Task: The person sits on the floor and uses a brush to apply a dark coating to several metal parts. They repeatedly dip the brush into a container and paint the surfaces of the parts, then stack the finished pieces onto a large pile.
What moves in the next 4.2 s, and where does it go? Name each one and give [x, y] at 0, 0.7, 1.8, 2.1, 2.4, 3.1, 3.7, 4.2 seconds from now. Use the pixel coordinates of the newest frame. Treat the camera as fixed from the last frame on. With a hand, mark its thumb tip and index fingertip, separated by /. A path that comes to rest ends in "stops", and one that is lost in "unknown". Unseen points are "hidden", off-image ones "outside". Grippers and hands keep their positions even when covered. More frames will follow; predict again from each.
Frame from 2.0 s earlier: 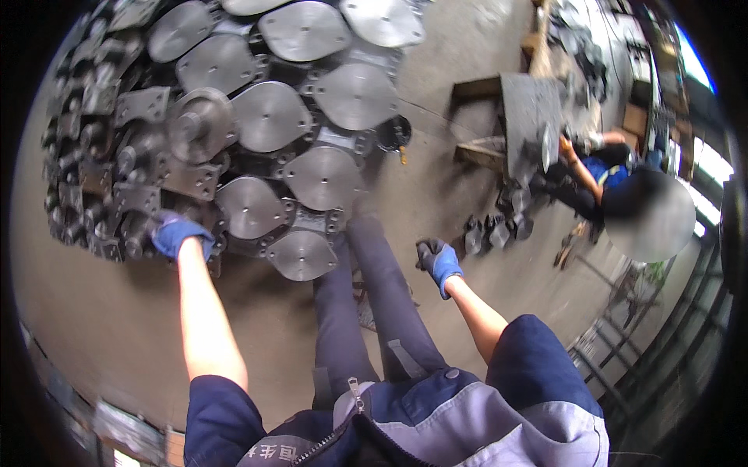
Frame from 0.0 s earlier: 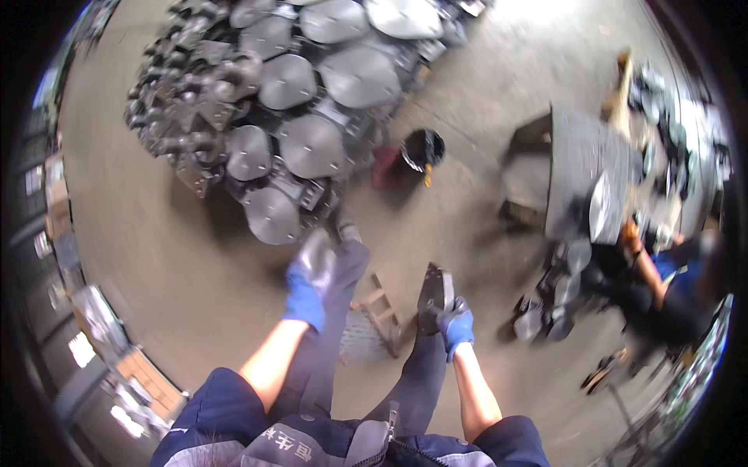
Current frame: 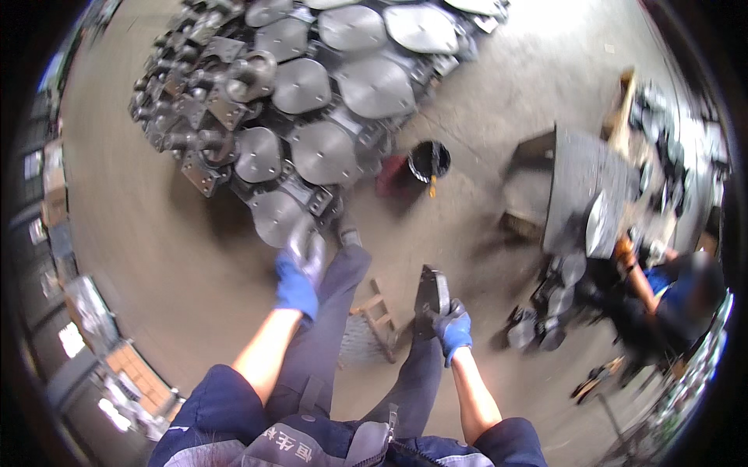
steel bracket with oval flange and hub: [431, 300] [320, 93] [306, 102] [280, 47] [260, 19] [250, 24] [240, 27] [260, 31]
left hand: [317, 242]/[309, 223] [237, 99]/[221, 87] stops
right hand: [432, 305]/[441, 304] [322, 120]/[323, 118] [298, 102]/[300, 104] [266, 46]/[279, 43] [260, 25]/[267, 19] [251, 31]/[253, 26] [238, 37]/[244, 29] [269, 16]/outside

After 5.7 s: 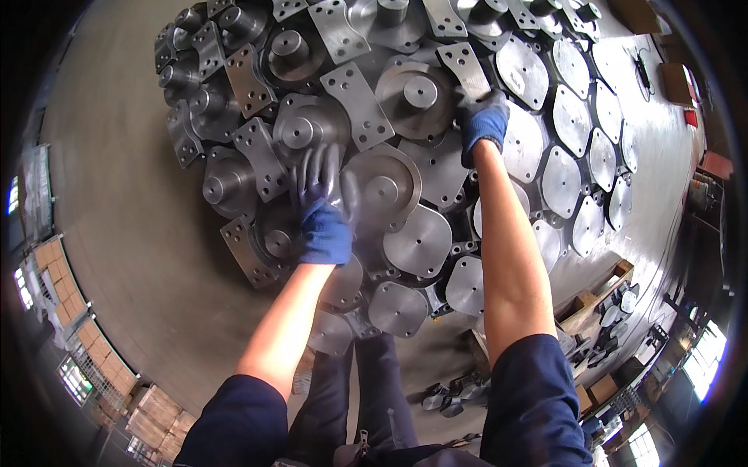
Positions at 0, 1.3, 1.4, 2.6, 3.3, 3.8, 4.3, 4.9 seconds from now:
left hand: [356, 170]/[339, 143] [396, 125]/[349, 87] [397, 125]/[348, 89] [395, 125]/[346, 87] [394, 126]/[344, 87] [397, 127]/[333, 93] [404, 131]/[349, 91] [406, 127]/[350, 84]
right hand: [458, 90]/[484, 97] [453, 79]/[480, 87] [450, 81]/[477, 91] [450, 80]/[474, 91] [448, 83]/[469, 89] [444, 83]/[470, 87] [444, 77]/[467, 80] [468, 85]/[484, 84]

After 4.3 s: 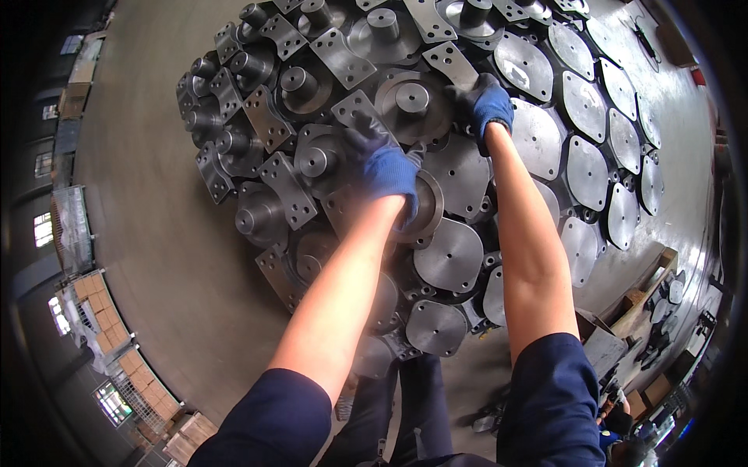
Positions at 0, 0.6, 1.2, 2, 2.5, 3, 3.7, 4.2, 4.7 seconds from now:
left hand: [420, 146]/[360, 116] [422, 143]/[360, 109] [344, 346]/[339, 328] [293, 421]/[293, 418] [323, 427]/[320, 424] [317, 403]/[315, 397] [427, 446]/[429, 435] [417, 464]/[413, 457] [448, 424]/[441, 411]
right hand: [449, 86]/[473, 86] [471, 89]/[489, 86] [455, 408]/[450, 413] [472, 460]/[473, 454] outside outside [444, 438]/[441, 436] [467, 417]/[465, 414] [467, 414]/[467, 410]

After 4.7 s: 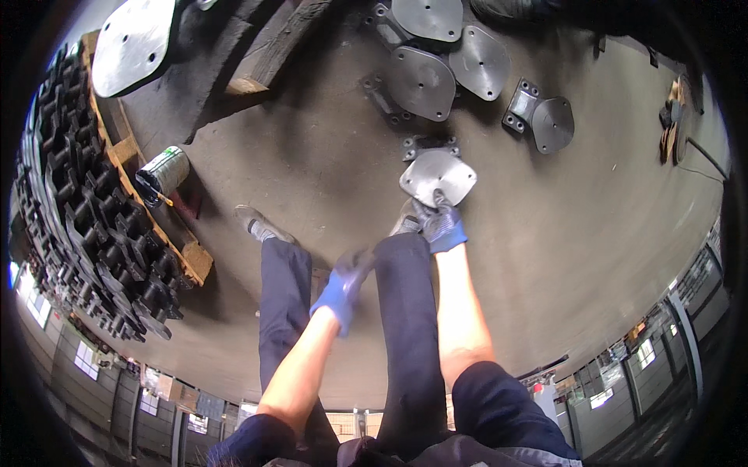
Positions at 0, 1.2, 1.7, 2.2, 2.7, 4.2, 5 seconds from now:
steel bracket with oval flange and hub: [437, 175] hidden hidden hidden hidden [33, 219] [51, 227]
left hand: [371, 261]/[359, 250] [192, 359]/[202, 352] [226, 357]/[238, 356] [179, 262]/[191, 253] [77, 209]/[91, 207] [72, 238]/[76, 253] [72, 235]/[76, 249]

